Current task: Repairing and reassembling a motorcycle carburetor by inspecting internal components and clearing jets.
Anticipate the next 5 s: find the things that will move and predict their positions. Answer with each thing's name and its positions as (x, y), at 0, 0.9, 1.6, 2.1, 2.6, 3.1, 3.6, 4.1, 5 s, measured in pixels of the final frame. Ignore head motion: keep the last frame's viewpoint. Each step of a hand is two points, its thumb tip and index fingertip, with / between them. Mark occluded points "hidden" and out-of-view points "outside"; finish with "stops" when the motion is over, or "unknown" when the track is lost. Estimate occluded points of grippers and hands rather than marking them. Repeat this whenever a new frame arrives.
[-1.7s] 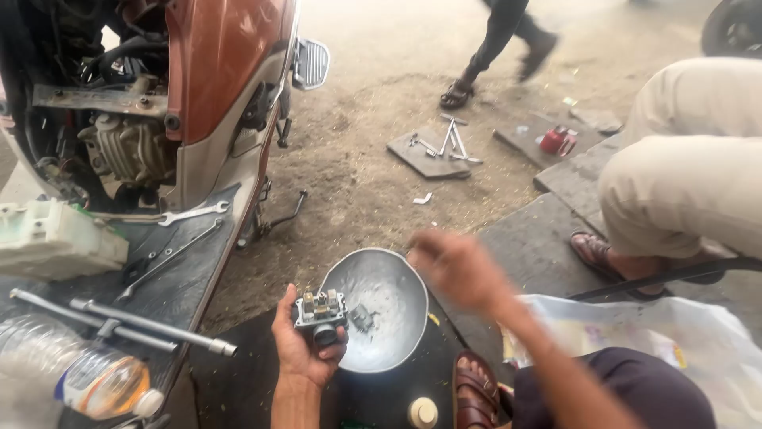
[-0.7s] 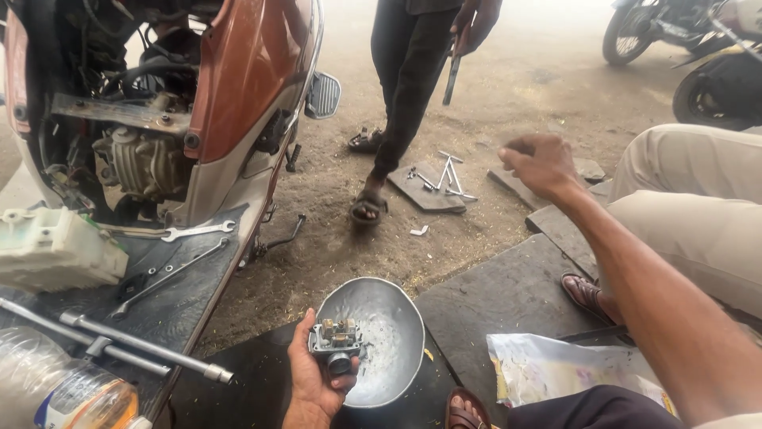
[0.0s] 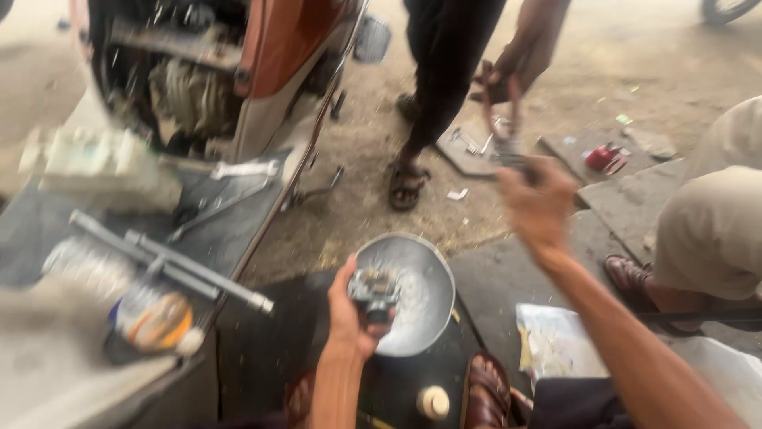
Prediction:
grey metal carburetor body: (374, 293) (377, 303) (383, 306) (380, 302) (378, 305) stops
red-handled pliers: (506, 137) (432, 371) (435, 372) (435, 362) (430, 367) (436, 363) (445, 353) stops
beige twin carburetor float: (375, 281) (377, 288) (387, 292) (384, 289) (379, 292) (380, 290) (382, 293) (385, 296) (386, 298)
left hand: (351, 257)/(383, 276) (356, 273)/(378, 285) (372, 281)/(390, 279) (365, 277)/(385, 277) (362, 277)/(388, 281) (364, 272)/(389, 287) (366, 266)/(386, 290) (367, 267)/(390, 294) (371, 269)/(390, 294)
right hand: (506, 171)/(518, 170) (426, 378)/(416, 392) (426, 369)/(422, 396) (431, 368)/(412, 364) (426, 375)/(416, 387) (431, 378)/(419, 375) (442, 368)/(427, 359) (442, 366)/(427, 354) (442, 370)/(433, 344)

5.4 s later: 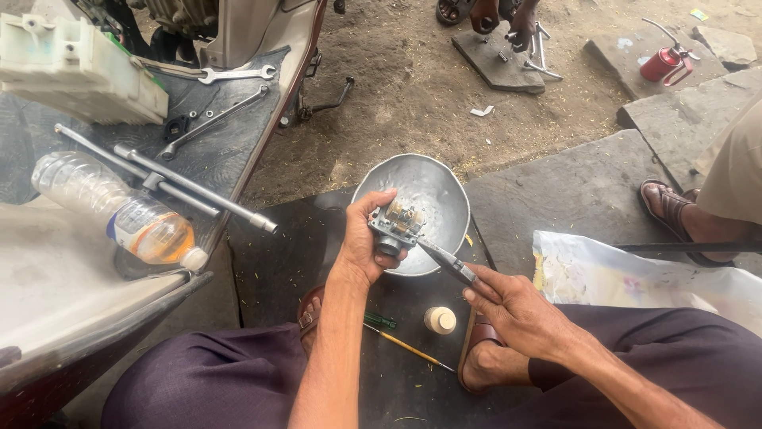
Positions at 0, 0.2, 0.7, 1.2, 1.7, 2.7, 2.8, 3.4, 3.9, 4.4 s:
grey metal carburetor body: (393, 230) (372, 224) (377, 225) (376, 224) (384, 226) (370, 222) (368, 219) (387, 227) (409, 241) (429, 233)
red-handled pliers: (466, 274) (469, 272) (433, 296) (366, 348) (396, 355) stops
beige twin carburetor float: (404, 218) (378, 209) (383, 211) (381, 211) (389, 210) (375, 205) (374, 204) (392, 218) (415, 232) (438, 218)
thin metal float pin: hidden hidden hidden hidden (406, 223) (430, 216) (434, 229) hidden hidden hidden
left hand: (388, 189)/(407, 215) (364, 184)/(388, 204) (366, 184)/(390, 206) (361, 188)/(385, 208) (372, 188)/(394, 208) (354, 182)/(377, 200) (350, 182)/(375, 200) (367, 192)/(403, 199) (399, 205)/(428, 212) (409, 188)/(444, 221)
right hand: (462, 294)/(454, 267) (470, 294)/(462, 274) (435, 315)/(418, 300) (365, 357)/(367, 343) (413, 226)/(419, 216) (435, 220)/(440, 219) (434, 227)/(437, 227) (433, 201)/(423, 183) (436, 256)/(430, 220) (456, 235)/(452, 208)

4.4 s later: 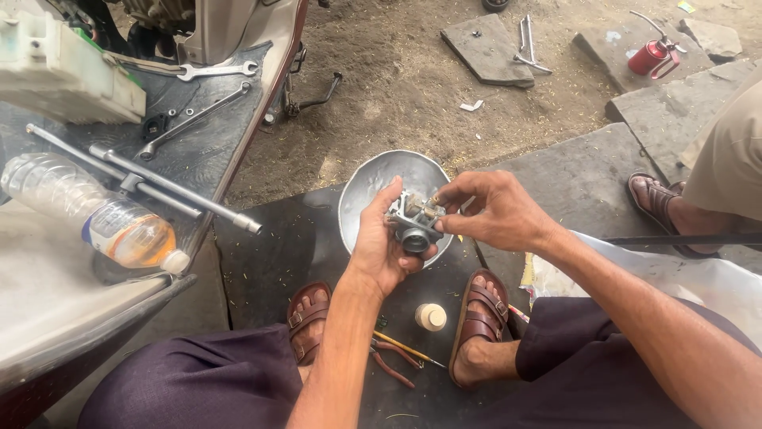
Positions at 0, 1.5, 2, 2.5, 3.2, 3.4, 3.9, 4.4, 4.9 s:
grey metal carburetor body: (414, 224) (420, 244) (417, 250) (417, 250) (416, 244) (416, 244) (418, 245) (421, 248) (423, 250)
beige twin carburetor float: (424, 209) (441, 186) (441, 190) (437, 204) (440, 194) (440, 193) (449, 203) stops
left hand: (393, 178)/(429, 212) (404, 182)/(441, 220) (412, 188)/(437, 221) (414, 187)/(446, 210) (417, 198)/(440, 201) (417, 199)/(439, 204) (420, 199)/(437, 208) (427, 201)/(439, 208) (433, 205)/(444, 210)
right hand: (442, 225)/(438, 198) (452, 208)/(448, 180) (456, 211)/(448, 190) (460, 213)/(450, 194) (443, 217)/(448, 198) (443, 216)/(448, 198) (453, 208)/(450, 204) (454, 205)/(443, 183) (453, 207)/(444, 186)

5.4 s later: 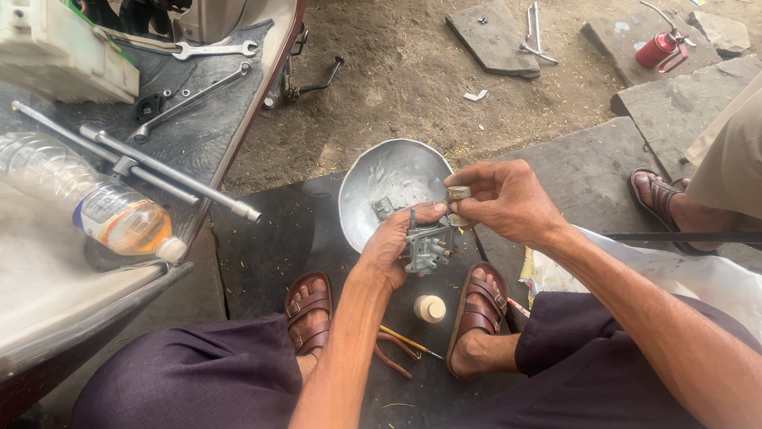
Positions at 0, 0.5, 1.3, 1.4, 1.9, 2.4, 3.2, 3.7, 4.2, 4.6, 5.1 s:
grey metal carburetor body: (427, 249) (428, 250) (428, 248) (428, 248) (427, 248) (425, 245) (399, 235) (383, 228) (420, 259) (428, 258) (432, 262)
beige twin carburetor float: (460, 205) (460, 205) (459, 204) (459, 204) (457, 203) (456, 200) (462, 196) (392, 174) (447, 209) (452, 208) (466, 216)
left hand: (438, 206)/(448, 208) (439, 204)/(447, 211) (438, 204)/(445, 211) (438, 205)/(446, 212) (437, 205)/(445, 209) (436, 201)/(445, 210) (443, 214)/(441, 201) (374, 184)/(388, 168) (425, 213)/(436, 209) (432, 212)/(443, 211) (442, 216)/(454, 218)
right hand: (456, 207)/(449, 185) (459, 207)/(453, 185) (461, 207)/(452, 185) (460, 206)/(453, 184) (459, 205)/(452, 184) (458, 200)/(448, 179) (443, 228)/(419, 223) (440, 238)/(429, 224) (499, 235)/(488, 205) (509, 223)/(503, 204) (499, 218)/(487, 195)

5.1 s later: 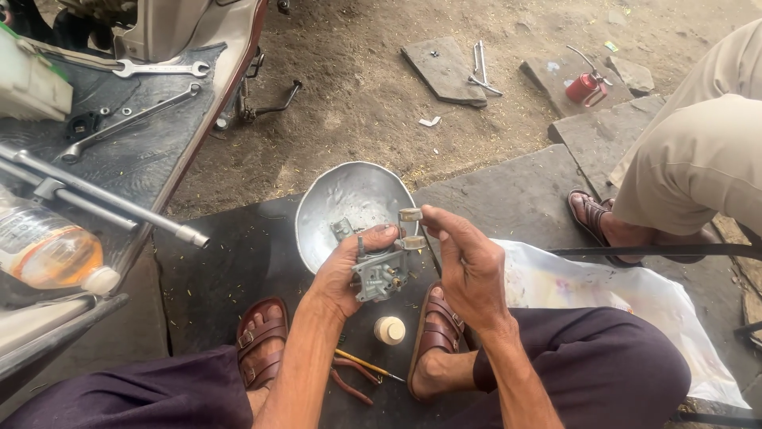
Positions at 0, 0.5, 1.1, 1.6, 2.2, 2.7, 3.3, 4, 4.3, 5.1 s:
grey metal carburetor body: (380, 275) (380, 275) (379, 280) (387, 278) (387, 278) (390, 273) (392, 274) stops
beige twin carburetor float: (412, 229) (407, 228) (408, 233) (417, 233) (416, 234) (418, 229) (423, 233) (431, 240) stops
left hand: (388, 229)/(401, 231) (384, 229)/(400, 230) (385, 236)/(399, 237) (395, 233)/(409, 238) (395, 231)/(406, 236) (396, 229)/(406, 231) (402, 230)/(415, 234) (407, 238)/(420, 238) stops
right hand: (442, 230)/(431, 208) (448, 244)/(442, 217) (454, 243)/(452, 227) (456, 244)/(458, 232) (453, 242)/(449, 229) (447, 235)/(444, 223) (444, 241)/(439, 227) (442, 239)/(443, 210) (438, 238)/(439, 205) (438, 241)/(435, 201)

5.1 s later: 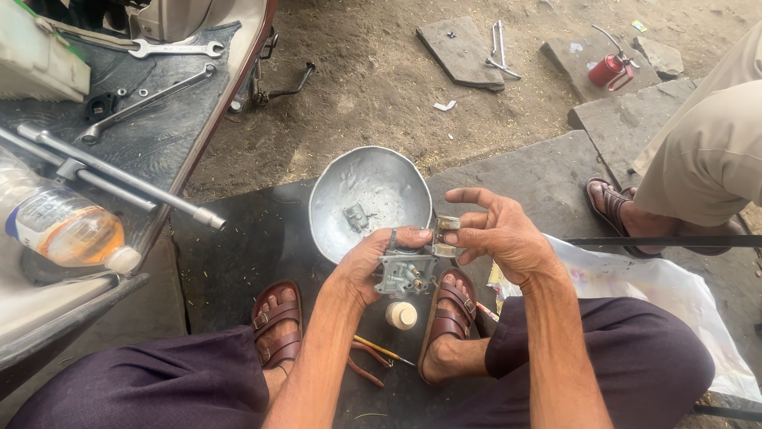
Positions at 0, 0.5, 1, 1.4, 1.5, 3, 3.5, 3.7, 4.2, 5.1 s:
grey metal carburetor body: (406, 274) (406, 276) (406, 276) (403, 267) (401, 262) (401, 249) (403, 248) (404, 249) (411, 239) (416, 233)
beige twin carburetor float: (445, 236) (447, 237) (448, 238) (439, 226) (431, 219) (409, 239) (406, 240) (407, 242) (414, 230) (421, 218)
left hand: (423, 233)/(430, 237) (424, 234)/(434, 238) (425, 233)/(435, 238) (414, 225)/(425, 229) (409, 219)/(423, 226) (381, 198)/(422, 221) (383, 197)/(422, 221) (384, 198)/(423, 222) (392, 192)/(431, 229) (392, 186)/(434, 219)
right hand: (452, 239)/(449, 198) (453, 239)/(451, 198) (450, 239)/(453, 199) (455, 229)/(462, 199) (452, 227)/(459, 205) (442, 247)/(435, 234) (435, 249)/(431, 235) (435, 249)/(431, 235) (440, 234)/(436, 224) (448, 218)/(444, 210)

